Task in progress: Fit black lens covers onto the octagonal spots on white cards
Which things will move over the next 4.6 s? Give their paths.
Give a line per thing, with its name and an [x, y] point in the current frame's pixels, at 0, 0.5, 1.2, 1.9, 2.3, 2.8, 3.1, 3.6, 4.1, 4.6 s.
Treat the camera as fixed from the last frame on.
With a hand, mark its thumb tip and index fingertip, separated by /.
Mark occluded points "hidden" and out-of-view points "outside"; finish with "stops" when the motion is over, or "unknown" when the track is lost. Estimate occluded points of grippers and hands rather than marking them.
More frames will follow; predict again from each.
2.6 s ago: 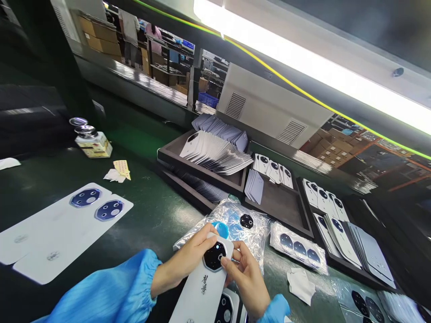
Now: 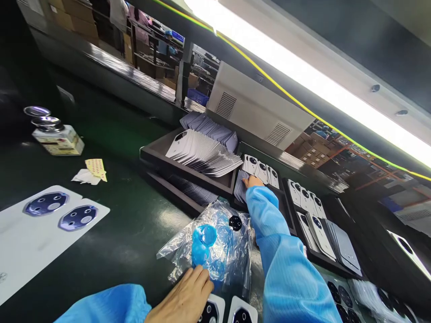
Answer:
white card with octagonal spot: [211, 313] outside [235, 291] [237, 273] [239, 270] [237, 271] [235, 271] [236, 269] [233, 269] [229, 269]
black lens cover: [235, 223] [235, 224] [236, 223] [236, 224] [237, 224] [241, 226] [247, 231] [253, 237] [236, 254] [229, 256]
left hand: [197, 320]/[217, 294] outside/[216, 320] [223, 271]/[228, 258] [227, 258]/[228, 253] [227, 256]/[229, 253] [228, 254]/[229, 251] [225, 254]/[227, 249] [227, 252]/[228, 249] [225, 255]/[227, 249] [224, 255]/[225, 248]

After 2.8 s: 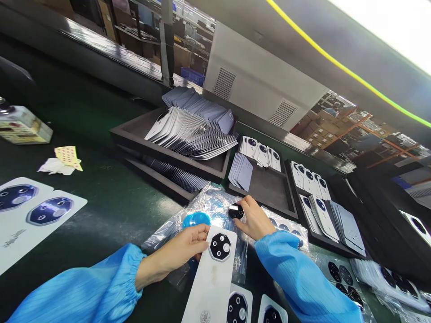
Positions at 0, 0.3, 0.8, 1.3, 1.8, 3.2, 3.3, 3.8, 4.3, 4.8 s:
white card with octagonal spot: [213, 276] [212, 275] [212, 273] [211, 273] [208, 274] [205, 273] [204, 273] [202, 269] [198, 271] [185, 274]
black lens cover: [236, 212] [242, 217] [248, 224] [226, 244] [220, 245] [217, 243] [215, 243] [212, 241] [211, 243] [201, 245]
left hand: [218, 243]/[222, 239] [215, 243]/[220, 236] [218, 241]/[220, 237] [215, 245]/[218, 237] [214, 244]/[216, 237] [217, 236]/[217, 235] [216, 235]/[215, 235] [215, 229]/[212, 232] [212, 254]/[214, 222] [216, 240]/[202, 233]
right hand: [236, 218]/[235, 207] [243, 223]/[241, 212] [250, 230]/[247, 218] [231, 256]/[225, 236] [225, 256]/[219, 237] [221, 254]/[217, 232] [219, 254]/[215, 232] [224, 237]/[222, 221] [223, 236]/[221, 245] [217, 239]/[217, 250]

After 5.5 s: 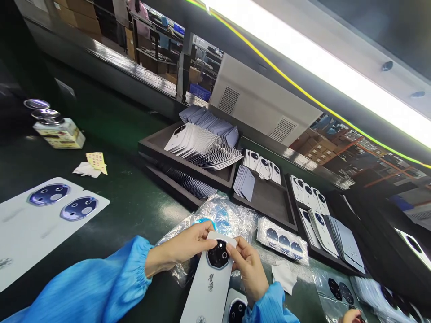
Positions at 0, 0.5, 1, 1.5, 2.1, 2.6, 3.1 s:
white card with octagonal spot: [210, 282] [211, 279] [214, 279] [210, 284] [270, 182] [261, 187] [250, 194]
black lens cover: [218, 253] [220, 250] [222, 251] [215, 256] [273, 169] hidden hidden
left hand: [225, 242]/[211, 239] [224, 250]/[217, 239] [223, 255]/[216, 242] [224, 241]/[209, 244] [221, 284]/[223, 269] unknown
right hand: [227, 240]/[228, 250] [228, 235]/[233, 251] [231, 236]/[233, 250] [223, 238]/[226, 254] [266, 183]/[268, 186] unknown

